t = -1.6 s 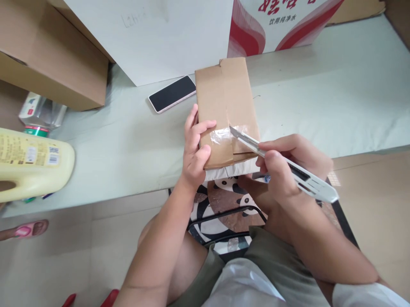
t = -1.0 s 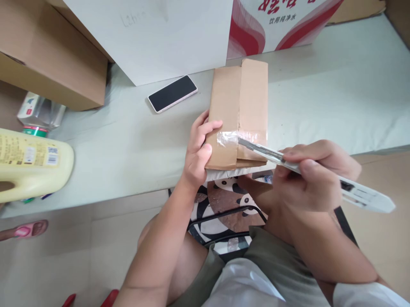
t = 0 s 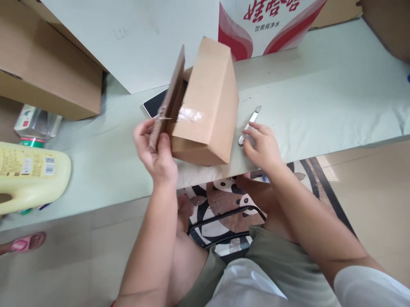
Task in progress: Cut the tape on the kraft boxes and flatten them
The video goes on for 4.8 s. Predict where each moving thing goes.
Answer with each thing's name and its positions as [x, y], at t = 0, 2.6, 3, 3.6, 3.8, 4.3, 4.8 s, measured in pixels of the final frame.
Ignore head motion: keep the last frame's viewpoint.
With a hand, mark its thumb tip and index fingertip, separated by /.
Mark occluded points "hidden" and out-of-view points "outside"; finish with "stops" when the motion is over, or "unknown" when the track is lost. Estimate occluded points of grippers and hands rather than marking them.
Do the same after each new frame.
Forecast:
small taped kraft box: [199, 107] hidden [217, 165] [188, 119] [203, 116] outside hidden

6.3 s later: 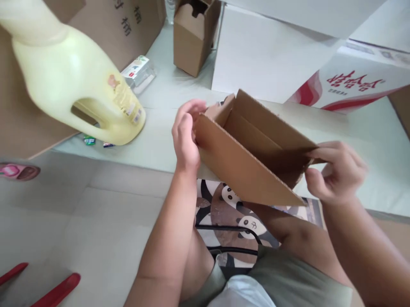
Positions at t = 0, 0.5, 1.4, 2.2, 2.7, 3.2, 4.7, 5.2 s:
small taped kraft box: [253, 152] [264, 154] [270, 166] [258, 151] [273, 152] [283, 141] stops
left hand: [182, 105]/[197, 111] [261, 119]/[246, 135] [272, 132]/[272, 126] [243, 118]/[249, 117] [251, 128]/[247, 129] [260, 129]/[260, 132] [276, 138]/[274, 123] [287, 155]/[289, 136]
right hand: [301, 161]/[302, 159] [316, 158]/[317, 152] [327, 175]/[322, 172] [321, 163]/[313, 157] unknown

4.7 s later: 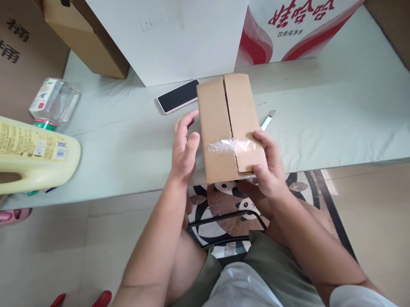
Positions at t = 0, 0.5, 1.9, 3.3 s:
white utility knife: [266, 122] [266, 122] [264, 129] [336, 194]
left hand: [197, 136]/[200, 114] [216, 152]/[218, 125] [213, 148]/[214, 125] [214, 149]/[215, 125]
right hand: [253, 167]/[250, 135] [253, 164]/[250, 137] [262, 144]/[252, 142] [262, 170]/[261, 154]

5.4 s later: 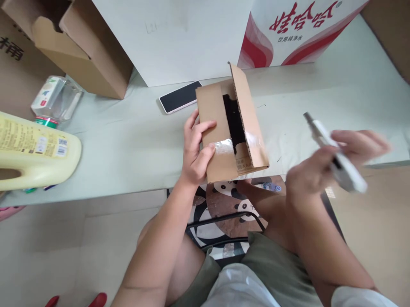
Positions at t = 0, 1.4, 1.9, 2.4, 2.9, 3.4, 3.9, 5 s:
white utility knife: [333, 153] hidden hidden hidden hidden [283, 128] stops
small taped kraft box: [231, 128] [228, 113] [221, 148] [204, 130] [210, 124] outside hidden hidden
small taped kraft box: [80, 51] [80, 51] [80, 51] [80, 51] [80, 51] [80, 51] [80, 51] [32, 85]
left hand: [215, 150]/[215, 126] [201, 141]/[187, 127] unknown
right hand: [319, 145]/[302, 125] [258, 144]/[264, 133] [294, 141]/[278, 141] [270, 136]/[278, 124] [265, 144]/[265, 143] outside unknown

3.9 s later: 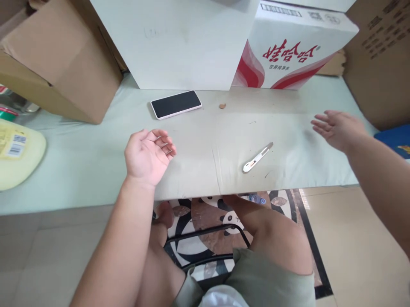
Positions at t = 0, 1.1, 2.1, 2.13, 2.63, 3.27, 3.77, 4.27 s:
small taped kraft box: [61, 64] [68, 66] [219, 162] [219, 163] [218, 161] [210, 111] [230, 130] [220, 141]
left hand: [145, 125]/[160, 134] [44, 148]/[57, 157] [174, 133]/[160, 113] [174, 135]/[161, 114] [171, 137]/[179, 136] [179, 135]/[174, 135] [197, 148]/[204, 169] [204, 163]/[211, 141]

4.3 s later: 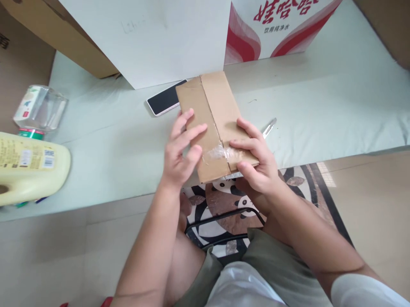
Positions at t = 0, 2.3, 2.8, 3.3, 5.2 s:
white utility knife: [268, 129] hidden [262, 121] [268, 114] [268, 114]
small taped kraft box: [213, 126] [218, 126] [207, 122] [196, 113] [202, 139]
left hand: [198, 150]/[203, 127] [199, 149]/[207, 128] [184, 146]/[189, 126] [138, 132]/[157, 122] unknown

